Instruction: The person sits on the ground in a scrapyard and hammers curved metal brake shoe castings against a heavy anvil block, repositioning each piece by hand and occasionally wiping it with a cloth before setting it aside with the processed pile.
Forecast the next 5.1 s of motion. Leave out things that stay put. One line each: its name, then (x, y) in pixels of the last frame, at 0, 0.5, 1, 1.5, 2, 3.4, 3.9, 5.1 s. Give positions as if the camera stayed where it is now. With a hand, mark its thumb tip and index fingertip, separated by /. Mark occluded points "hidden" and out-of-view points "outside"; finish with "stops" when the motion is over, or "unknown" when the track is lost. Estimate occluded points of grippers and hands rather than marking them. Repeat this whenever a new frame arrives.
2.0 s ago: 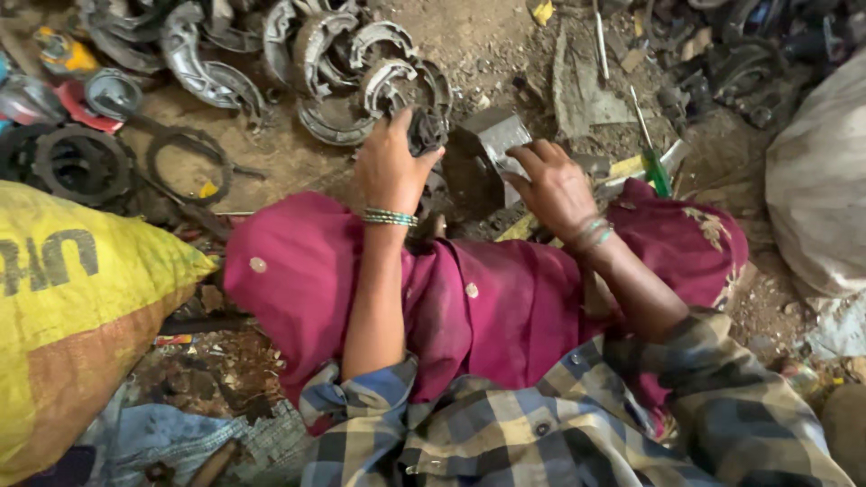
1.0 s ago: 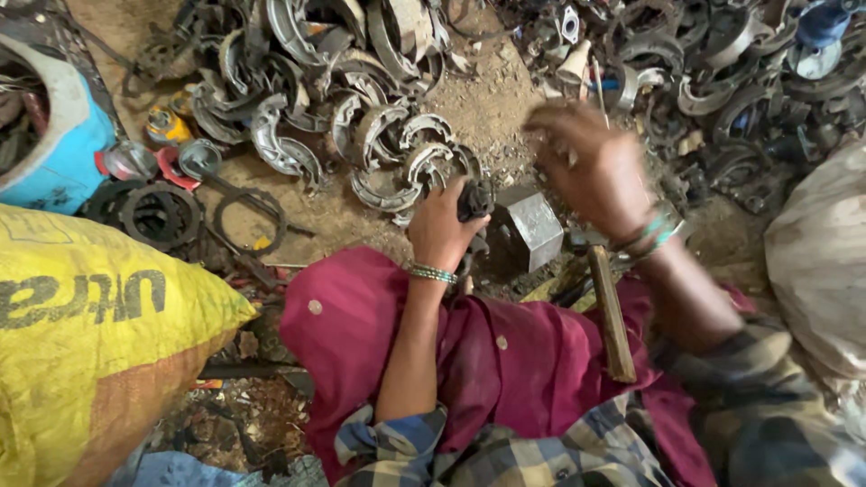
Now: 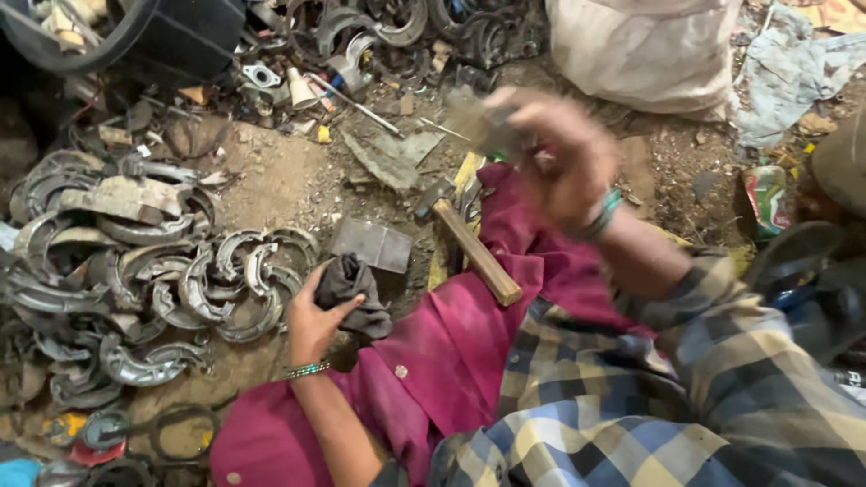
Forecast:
hexagonal steel anvil block: (371, 254) (371, 254) (371, 254) (371, 254) (371, 254) (366, 218) (338, 215) (345, 211)
dark grey rag: (352, 291) (353, 294) (400, 277) (427, 313) (489, 156) (468, 137) stops
dark curved brake shoe piece: (480, 124) (647, 81) hidden hidden hidden hidden hidden hidden
left hand: (361, 297)/(333, 264) (359, 299)/(333, 268) (432, 284)/(404, 237) (378, 284)/(358, 284) (400, 282)/(377, 283) (400, 249)/(395, 240) (389, 247)/(386, 241) (384, 257)/(376, 252)
right hand: (533, 124)/(520, 114) (629, 83)/(630, 72) (428, 299)/(401, 234) (450, 299)/(438, 281) (498, 164)/(491, 121) (402, 215)/(406, 211) (378, 249)/(361, 207) (385, 226)/(365, 197)

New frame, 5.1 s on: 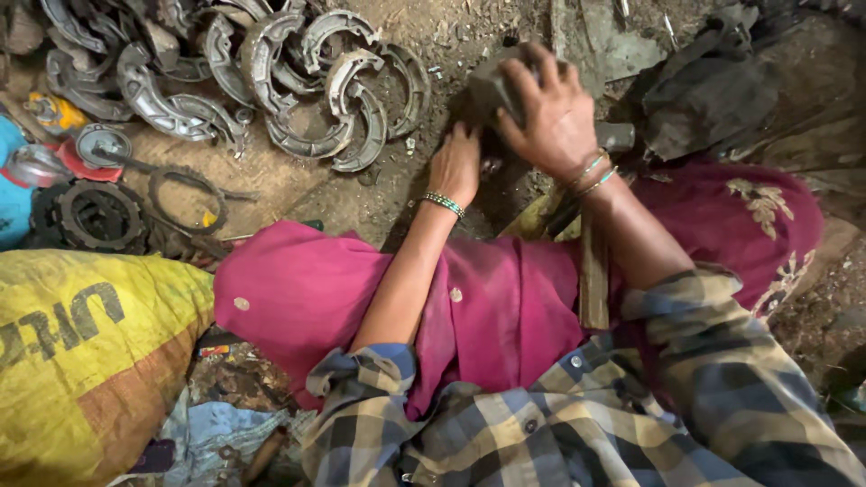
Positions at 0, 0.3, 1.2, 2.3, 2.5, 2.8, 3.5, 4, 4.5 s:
hexagonal steel anvil block: (501, 89) (495, 89) (505, 88) (508, 97) (507, 98) (514, 100) (509, 113) (526, 140) (526, 140)
left hand: (469, 136)/(464, 124) (427, 139)/(426, 139) (473, 161)/(467, 154) (496, 161)/(481, 131) (524, 160)/(503, 125) (532, 166)/(509, 113) (522, 144)/(496, 109) (370, 73)/(338, 45) (349, 65)/(310, 26)
right hand: (505, 114)/(510, 63) (500, 120)/(505, 67) (510, 112)/(518, 57) (498, 126)/(537, 43) (502, 120)/(543, 53) (506, 125)/(556, 70) (525, 100)/(572, 39) (619, 141)/(641, 109) (694, 101)/(771, 57)

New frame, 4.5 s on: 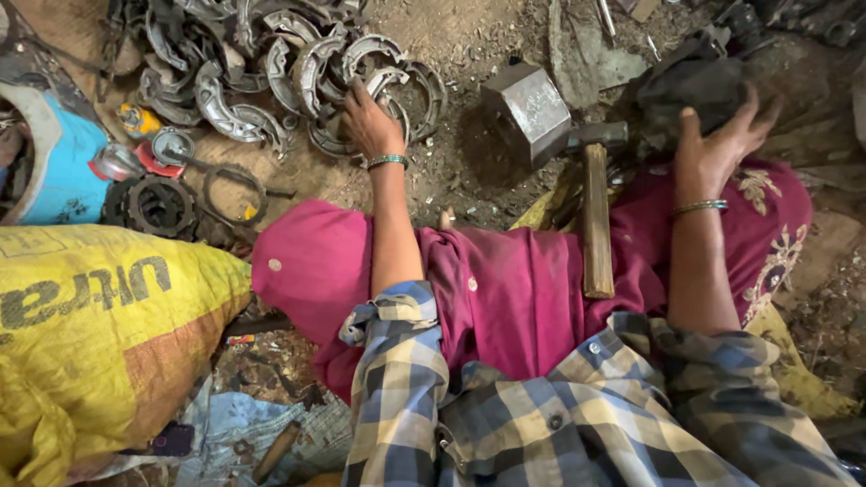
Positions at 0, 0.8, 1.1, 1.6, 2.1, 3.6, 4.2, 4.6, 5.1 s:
dark grey rag: (693, 92) (711, 70) (633, 145) (544, 175) (582, 197) (559, 169) (525, 169) (473, 136) (485, 128)
curved metal brake shoe with pale lining: (383, 78) (427, 100) (501, 108) (514, 130) (529, 155) hidden hidden hidden hidden
left hand: (379, 92)/(348, 60) (454, 116)/(422, 108) (512, 137)/(488, 123) (537, 189)/(523, 150) (525, 180)/(524, 166) (510, 165)/(506, 128) (539, 208)/(521, 142) (482, 150)/(452, 129) (483, 154)/(467, 110)
right hand: (688, 117)/(752, 75) (715, 101)/(731, 89) (674, 150)/(691, 131) (545, 211)/(585, 136) (558, 198)/(596, 154) (582, 185)/(632, 151) (521, 233)/(542, 171) (560, 201)/(562, 168) (597, 180)/(594, 173)

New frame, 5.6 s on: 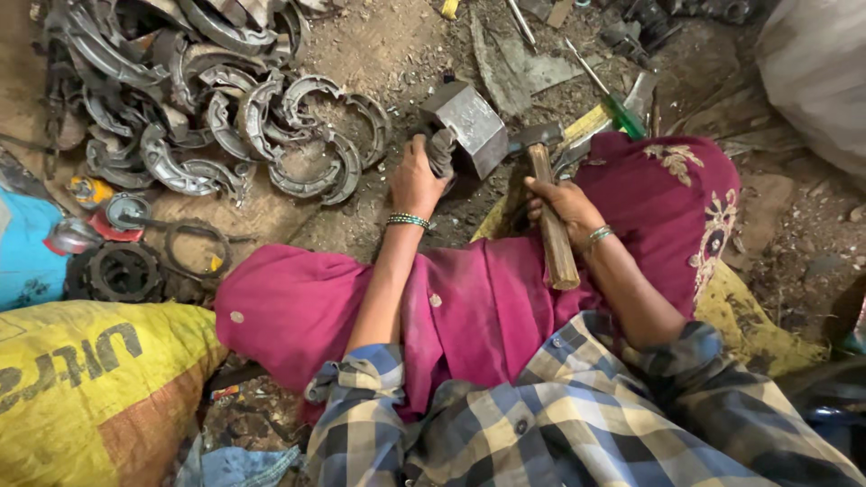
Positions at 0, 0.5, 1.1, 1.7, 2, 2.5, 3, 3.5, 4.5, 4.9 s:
wooden-handled hammer: (548, 200) (538, 167) (522, 165) (589, 143) (657, 84) (536, 133) (800, 93) (785, 50) (784, 87) (566, 126)
dark grey rag: (441, 150) (456, 143) (467, 138) (476, 135) (474, 131) (474, 134) (481, 133) (478, 126) (478, 131) (481, 133)
left hand: (447, 167)/(423, 136) (455, 167)/(435, 140) (461, 153)/(443, 132) (455, 142)/(450, 134) (453, 138)/(449, 132) (459, 134)/(452, 125) (458, 136)/(455, 130) (458, 135)/(452, 123) (461, 141)/(451, 126) (458, 138)/(453, 132)
right hand: (531, 178)/(533, 185) (524, 199)/(549, 161) (513, 186)/(533, 159) (561, 168)/(577, 130) (638, 149)/(655, 119) (532, 161)/(559, 150) (753, 85)/(729, 74) (737, 80)/(738, 60) (788, 106)/(787, 45) (552, 155)/(571, 137)

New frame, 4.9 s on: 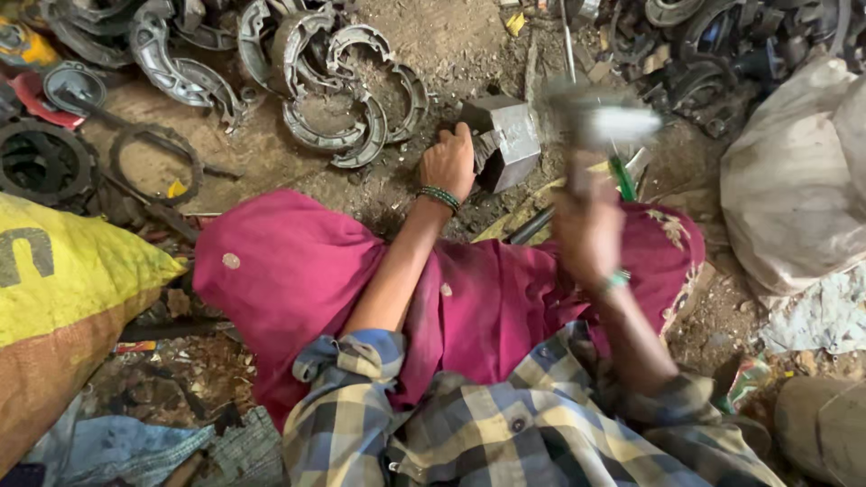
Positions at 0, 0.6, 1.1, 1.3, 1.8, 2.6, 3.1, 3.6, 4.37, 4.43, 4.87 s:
wooden-handled hammer: (585, 169) (816, 215) (727, 155) (815, 217) (610, 153) (533, 184) (787, 216) (776, 181) (818, 208) (816, 206) (662, 149)
left hand: (459, 145)/(457, 138) (466, 153)/(463, 136) (466, 154)/(460, 131) (470, 160)/(462, 136) (447, 158)/(445, 143) (455, 148)/(457, 140) (457, 147)/(458, 142) (455, 141)/(455, 138) stops
right hand: (564, 191)/(580, 180) (791, 207)/(771, 202) (700, 197)/(691, 189) (814, 208)/(806, 186) (596, 190)/(603, 191) (532, 199)/(554, 193) (741, 211)/(714, 182) (763, 194)/(718, 191) (855, 190)/(800, 188) outside/(823, 187) (652, 175)/(641, 181)

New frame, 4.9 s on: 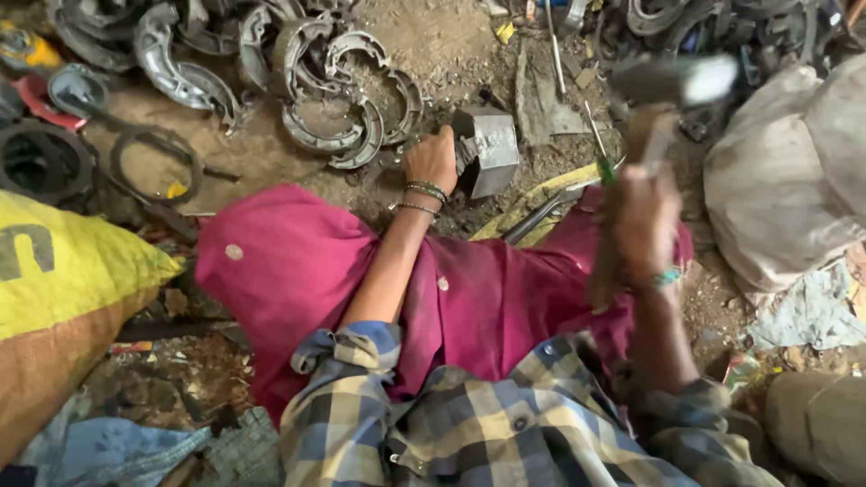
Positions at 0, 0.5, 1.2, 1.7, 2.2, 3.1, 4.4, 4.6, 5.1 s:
hexagonal steel anvil block: (487, 150) (487, 150) (487, 150) (487, 150) (487, 150) (487, 150) (472, 136) (486, 129) (483, 141)
wooden-handled hammer: (647, 149) (541, 173) (542, 224) (565, 221) stops
dark grey rag: (464, 153) (461, 154) (467, 163) (557, 216) (488, 209) (440, 183) (444, 202) (444, 202) (464, 227)
left hand: (446, 143)/(446, 140) (446, 147)/(447, 140) (442, 179)/(429, 136) (426, 216)/(434, 169) (383, 199)/(368, 148) (379, 186)/(379, 171) (401, 171)/(400, 177) (417, 179)/(418, 169) (391, 150)/(381, 141)
right hand: (638, 175)/(628, 182) (551, 190)/(557, 192) (544, 191)/(567, 179) (505, 214)/(516, 201) unknown

